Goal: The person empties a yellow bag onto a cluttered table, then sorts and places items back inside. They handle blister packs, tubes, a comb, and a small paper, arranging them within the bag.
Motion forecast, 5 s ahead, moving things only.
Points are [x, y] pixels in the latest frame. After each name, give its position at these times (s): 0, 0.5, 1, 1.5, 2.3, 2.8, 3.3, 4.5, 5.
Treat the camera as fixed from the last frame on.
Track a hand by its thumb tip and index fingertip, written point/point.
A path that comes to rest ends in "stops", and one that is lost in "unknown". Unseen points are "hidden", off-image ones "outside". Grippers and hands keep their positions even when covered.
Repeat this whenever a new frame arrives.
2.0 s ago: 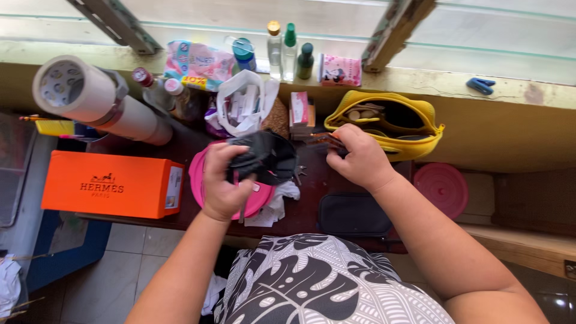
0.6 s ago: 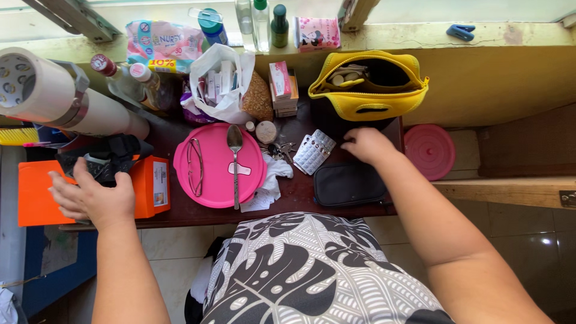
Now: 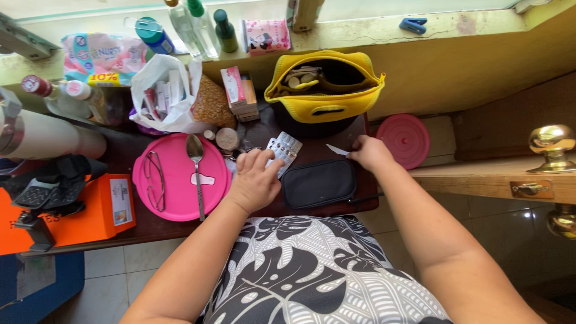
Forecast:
stack of silver pill blister packs: [284, 150] [276, 157] [267, 154] stops
black zip pouch: [319, 184] [319, 184] [308, 189] [281, 176] [315, 174] [301, 174] stops
crumpled white tissue: [237, 188] [237, 188] [237, 188] [237, 188] [246, 166] [184, 199] [211, 237] [257, 200] [235, 214]
white paper receipt: [227, 209] [227, 209] [227, 209] [227, 209] [227, 209] [227, 209] [214, 209] [247, 185] [226, 202]
left hand: [274, 179]/[281, 162] [269, 161]/[268, 145] [219, 168]/[222, 153] [227, 161]/[232, 157] [238, 173]/[234, 162] [192, 206]/[179, 194] [214, 243]/[200, 229] [252, 193]/[242, 179] [228, 203]/[216, 191]
right hand: [351, 158]/[358, 148] [284, 158]/[284, 156] [322, 195]/[312, 166] [299, 177]/[296, 168] [327, 163]/[324, 149] [267, 201]/[260, 197] [243, 221]/[222, 207] [259, 133]/[254, 136] [240, 204]/[224, 202]

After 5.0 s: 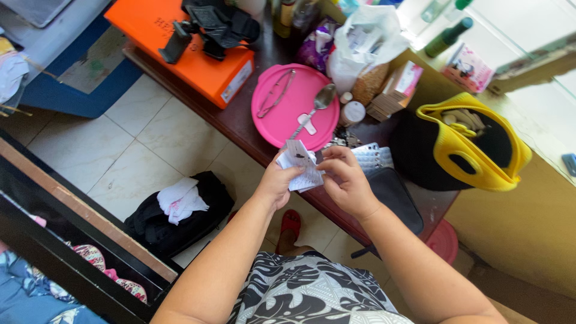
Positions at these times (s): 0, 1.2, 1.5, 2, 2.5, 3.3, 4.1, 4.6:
crumpled white tissue: [304, 180] [201, 170] [200, 169] [196, 168] [193, 170] hidden hidden hidden
white paper receipt: [300, 164] [184, 168] [183, 166] [173, 162] [173, 163] [187, 150] [187, 150] [214, 141]
round waste bin with wrappers: hidden [245, 144] [241, 143] [248, 148] [220, 167] [214, 167] [221, 161] [241, 149]
left hand: [304, 166]/[302, 150] [197, 176]/[201, 171] [197, 176]/[201, 170] [193, 173]/[197, 170] [189, 176]/[191, 172] [206, 173]/[205, 173] [197, 179]/[198, 178] [200, 179]/[200, 177]
right hand: [322, 177]/[317, 165] [229, 172]/[234, 168] [247, 161]/[249, 154] [246, 168]/[254, 160] [210, 207]/[213, 195] [215, 211]/[211, 200] [215, 192]/[217, 189] [240, 176]/[242, 174]

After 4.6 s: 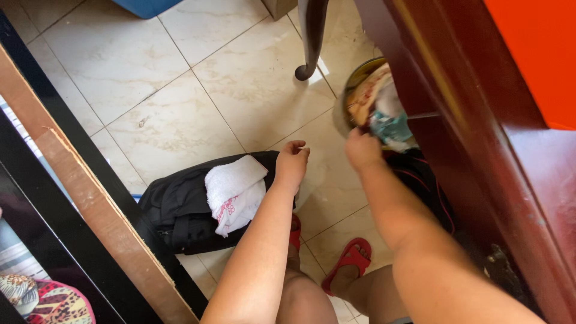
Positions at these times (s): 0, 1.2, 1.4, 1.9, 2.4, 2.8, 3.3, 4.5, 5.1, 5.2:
left hand: [308, 149]/[305, 143] [334, 218]/[294, 189] [419, 300]/[377, 247] outside unknown
right hand: [354, 143]/[357, 139] [411, 259]/[383, 216] outside outside unknown

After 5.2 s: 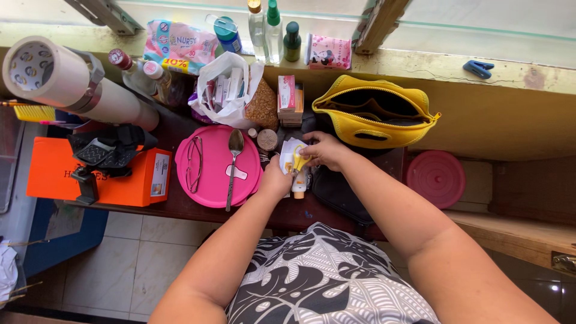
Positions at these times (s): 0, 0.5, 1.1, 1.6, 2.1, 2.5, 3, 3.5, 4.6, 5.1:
yellow and black zip bag: [374, 112] [377, 110] [375, 121] [372, 120] [382, 103] [375, 111] [371, 123] [372, 122] [371, 124] [363, 126]
bundle of papers, yellow scissors and cream tube: [296, 165] [296, 189] stops
crinkled foil medicine strips: hidden hidden hidden hidden [352, 134] [289, 161] [304, 157] hidden [311, 165] [311, 165]
left hand: [293, 174]/[282, 159] [326, 150]/[336, 113] [336, 163]/[347, 162] [347, 151]/[360, 135] [350, 138]/[351, 121] [285, 160]/[282, 151] [302, 157]/[292, 139] [334, 131]/[335, 124] [327, 141]/[337, 101] [328, 140]/[331, 98]
right hand: [300, 152]/[302, 138] [379, 124]/[373, 118] [383, 104]/[385, 103] [403, 111]/[398, 108] [367, 134]/[364, 128] [370, 116]/[368, 103] [343, 172]/[337, 152] [364, 126]/[364, 121] [351, 147]/[337, 118] [341, 137]/[326, 114]

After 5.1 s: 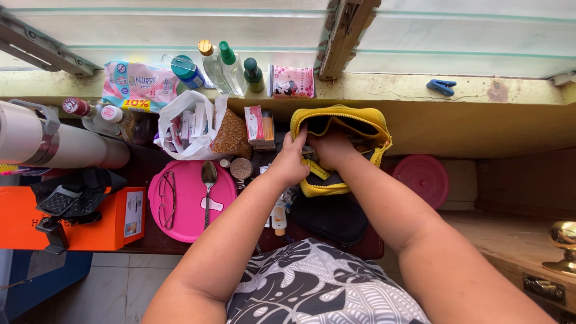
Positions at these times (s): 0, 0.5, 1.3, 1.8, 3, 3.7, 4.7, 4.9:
yellow and black zip bag: [340, 146] [337, 146] [347, 132] [347, 132] [359, 165] [354, 159] [351, 144] [351, 144]
blue and white tissue packet with toiletries: hidden [333, 129] [271, 166] [276, 157] [271, 154] stops
yellow comb: hidden [349, 128] [282, 172] [282, 190] hidden hidden [254, 223] [257, 211]
small white plastic cup: hidden hidden hidden hidden hidden hidden [276, 202] [277, 190]
left hand: [305, 166]/[303, 122] [297, 164]/[296, 125] [254, 172]/[249, 159] [261, 189]/[261, 165] [307, 185]/[320, 147] [309, 190]/[316, 143] [257, 245]/[265, 235] [261, 234]/[264, 216]
right hand: [320, 158]/[303, 134] [337, 157]/[334, 116] [261, 186]/[262, 169] [288, 174]/[289, 162] [344, 159]/[346, 141] [329, 157]/[323, 144] [264, 189]/[262, 187] [265, 178]/[266, 178]

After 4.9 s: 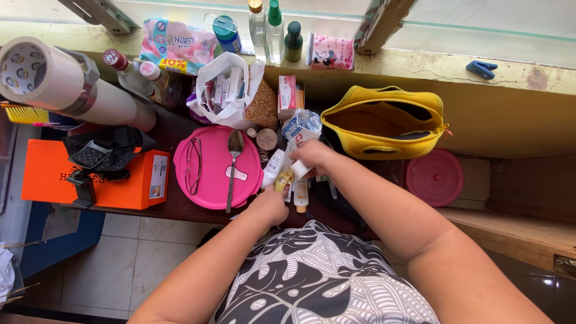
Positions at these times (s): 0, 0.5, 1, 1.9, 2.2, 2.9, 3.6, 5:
yellow and black zip bag: [384, 122] [384, 122] [384, 122] [385, 131] [385, 147] [384, 143] [386, 141] [400, 138]
yellow comb: [283, 184] [283, 209] stops
small white plastic cup: [301, 167] [306, 163] [276, 155] [244, 157] stops
flat yellow and red card packet: hidden hidden hidden hidden [405, 167] [405, 164] [404, 161] [444, 119]
left hand: [282, 209]/[285, 193] [306, 178]/[295, 158] [272, 156]/[270, 143] [299, 160]/[302, 150] [347, 147]/[355, 125] [347, 159]/[366, 117] [351, 156]/[346, 141] [361, 146]/[359, 137]
right hand: [290, 155]/[290, 156] [302, 145]/[298, 153] [315, 159]/[309, 153] [371, 177]/[361, 163] [364, 196]/[360, 174] [398, 163]/[386, 157] [413, 170]/[404, 158] [458, 124]/[454, 118]

